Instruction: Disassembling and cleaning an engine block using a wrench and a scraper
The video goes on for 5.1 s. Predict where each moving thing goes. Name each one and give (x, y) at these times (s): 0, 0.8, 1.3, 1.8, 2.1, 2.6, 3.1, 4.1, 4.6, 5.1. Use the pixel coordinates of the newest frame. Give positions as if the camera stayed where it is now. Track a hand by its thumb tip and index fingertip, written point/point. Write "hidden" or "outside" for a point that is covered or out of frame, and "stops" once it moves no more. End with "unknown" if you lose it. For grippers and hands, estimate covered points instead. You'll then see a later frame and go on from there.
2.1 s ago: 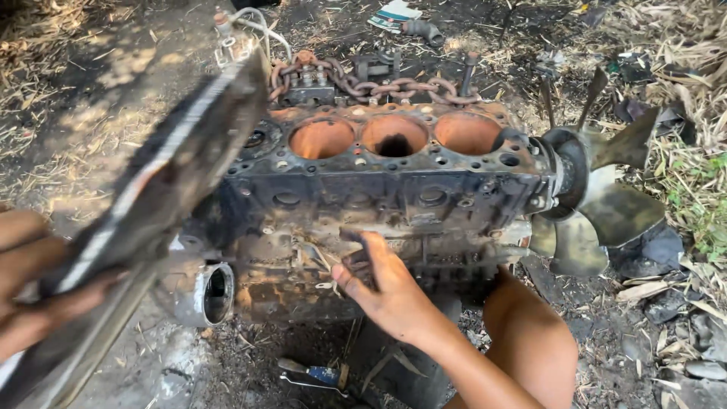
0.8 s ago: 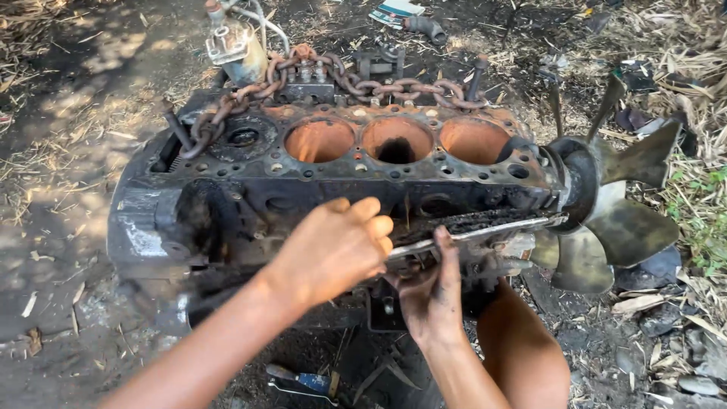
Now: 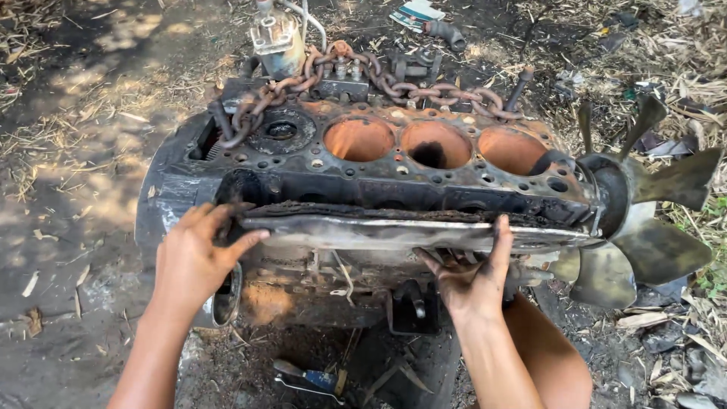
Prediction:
long metal side cover plate: (403, 232) (391, 215) (386, 208) (384, 221) (373, 216) (375, 210) (379, 211) (382, 209) stops
left hand: (264, 238)/(241, 215) (243, 206)/(218, 191) (241, 196)/(215, 179) (249, 206)/(227, 189) (226, 201)/(211, 187) (231, 199)/(208, 185) (233, 200)/(213, 181) (238, 198)/(211, 181) (248, 191)/(220, 182) (246, 186)/(222, 182)
right hand: (510, 203)/(478, 239) (479, 208)/(449, 220) (460, 212)/(449, 224) (449, 225)/(440, 236) (440, 223)/(435, 224) (444, 218)/(436, 222) (445, 213)/(436, 224) (460, 226)/(452, 224) (437, 218)/(432, 229) (432, 222)/(460, 238)

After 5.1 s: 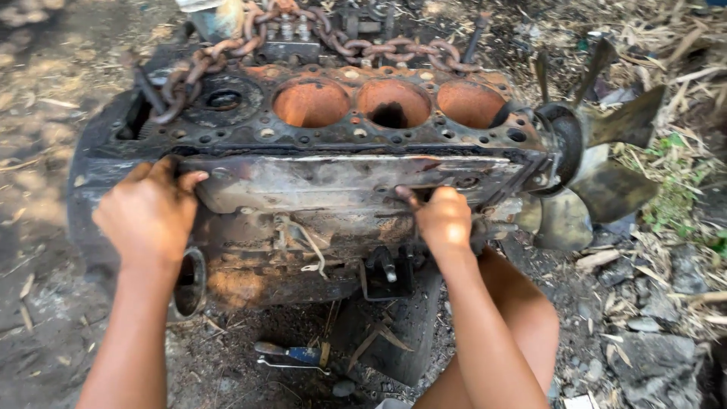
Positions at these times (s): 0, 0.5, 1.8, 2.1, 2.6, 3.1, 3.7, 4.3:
long metal side cover plate: (352, 182) (349, 182) (343, 188) (348, 187) (335, 181) (323, 174) (312, 155) (288, 133)
short bolt with washer: hidden hidden hidden hidden hidden (278, 203) (258, 193) (240, 183)
left hand: (196, 170)/(168, 168) (195, 169)/(163, 161) (280, 205)/(223, 189) (276, 221)/(226, 192) (278, 224)/(223, 187) (268, 196)/(221, 180) (287, 189)/(239, 182) (276, 191)/(237, 179)
right hand: (400, 194)/(429, 209) (383, 223)/(428, 200) (338, 234)/(359, 230) (281, 218)/(280, 209) (267, 214)/(269, 207) (280, 199)/(275, 195) (250, 227)/(248, 211) (236, 187)/(238, 186)

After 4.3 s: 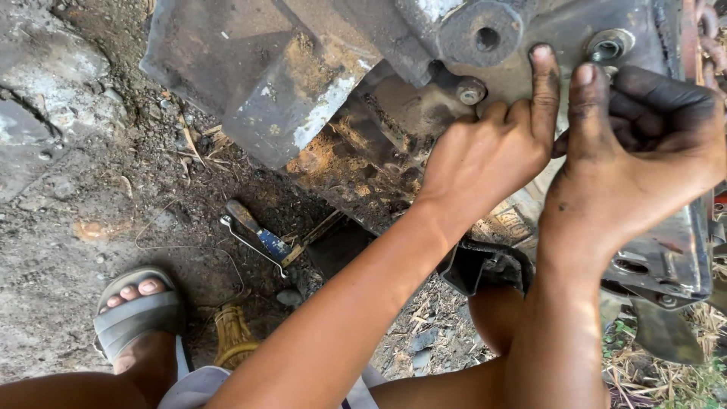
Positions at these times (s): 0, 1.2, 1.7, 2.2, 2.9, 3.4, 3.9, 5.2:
long metal side cover plate: (647, 62) (658, 182) (662, 181) (664, 177) (709, 222) (723, 230) stops
short bolt with washer: (608, 75) (645, 15) hidden hidden (665, 63) stops
handful of bolts: hidden hidden hidden hidden hidden (573, 275) (520, 264) (584, 226)
left hand: (518, 107)/(544, 46) (509, 131)/(523, 104) (518, 126)/(537, 89) (520, 144)/(531, 127) (582, 174)/(585, 73) (580, 252)/(593, 229) (547, 227)/(542, 228) (620, 191)/(609, 185)
right hand: (589, 72)/(627, 85) (696, 7)/(591, 61) outside/(573, 44) (700, 19)/(587, 66) outside/(619, 193) (601, 305)/(645, 274) (631, 300)/(653, 296) (721, 311)/(688, 315)

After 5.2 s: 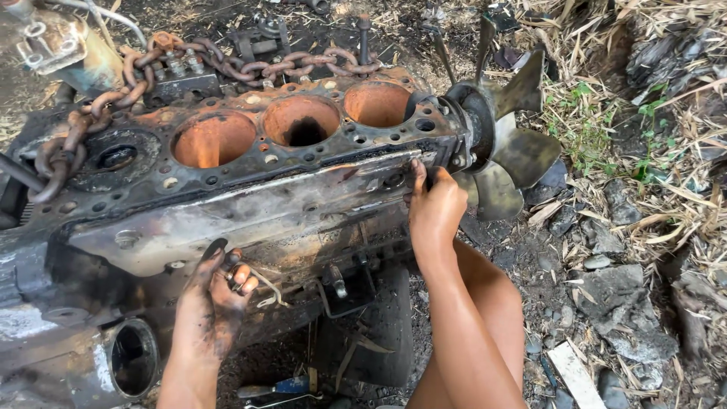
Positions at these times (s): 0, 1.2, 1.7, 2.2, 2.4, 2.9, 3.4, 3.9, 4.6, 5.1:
left hand: (217, 254)/(221, 250) (211, 260)/(218, 251) (208, 261)/(216, 255) (209, 258)/(214, 259) (209, 258)/(214, 263) (213, 260)/(223, 259) (241, 259)/(243, 240) (360, 187)/(359, 171) (240, 338)/(249, 307) (206, 371)/(219, 351)
right hand: (419, 166)/(422, 183) (421, 170)/(398, 189) (407, 184)/(406, 194) (424, 168)/(395, 183) (413, 170)/(392, 185) (430, 171)/(387, 192) (415, 175)/(413, 187) (408, 175)/(416, 181) (410, 169)/(394, 177) (428, 160)/(387, 175)

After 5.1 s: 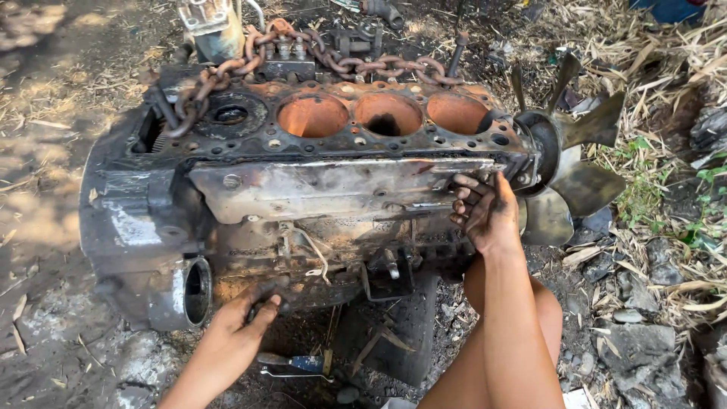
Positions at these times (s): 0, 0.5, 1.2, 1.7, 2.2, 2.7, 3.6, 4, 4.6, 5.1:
short bolt with washer: hidden hidden hidden hidden hidden hidden hidden (344, 245) (487, 170) (487, 165)
handful of bolts: hidden hidden (275, 279) (277, 278) (286, 273) (313, 264) (307, 272) (322, 249) (329, 265) (329, 269)
left hand: (274, 314)/(284, 301) (277, 300)/(289, 292) (241, 241)/(292, 234) (247, 243)/(295, 232) (290, 246)/(298, 240) (311, 246)/(315, 238) (299, 255)/(311, 229) (312, 249)/(317, 230) (327, 266)/(333, 242) (324, 265)/(330, 247)
right hand: (504, 171)/(461, 179) (454, 204)/(442, 205) (384, 205)/(393, 214) (387, 197)/(397, 209) (386, 195)/(391, 208) (387, 191)/(367, 202) (374, 203)/(407, 198) (336, 256)/(349, 250) (488, 177)/(483, 194) (489, 170)/(488, 180)

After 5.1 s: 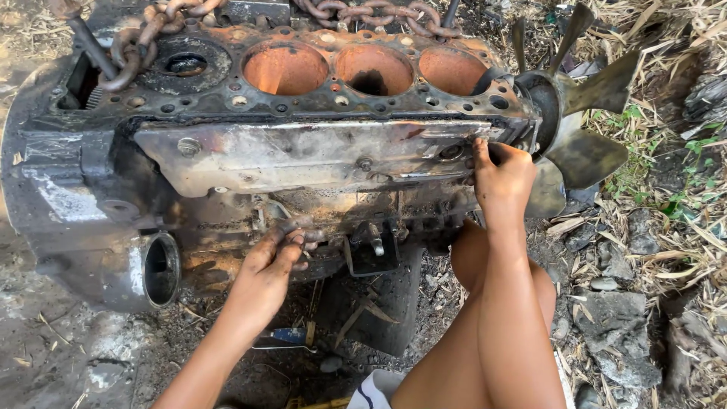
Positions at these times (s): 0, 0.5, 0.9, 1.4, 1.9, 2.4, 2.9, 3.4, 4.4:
short bolt with washer: (479, 137) (479, 140) (478, 138) (464, 147) (476, 141) (475, 144) (472, 147) (468, 148) (468, 161)
left hand: (298, 249)/(305, 228) (297, 243)/(302, 228) (365, 197)/(365, 176) (436, 121)/(437, 119) (430, 141)/(429, 119) (430, 140)/(430, 119) (429, 140)/(433, 119) (430, 140)/(432, 121) (429, 146)/(438, 137)
right hand: (481, 143)/(480, 154) (489, 134)/(465, 149) (480, 138)/(461, 155) (469, 146)/(455, 169) (488, 140)/(454, 158) (486, 142)/(454, 157) (481, 152)/(457, 165) (481, 146)/(453, 156) (469, 165)/(460, 172)

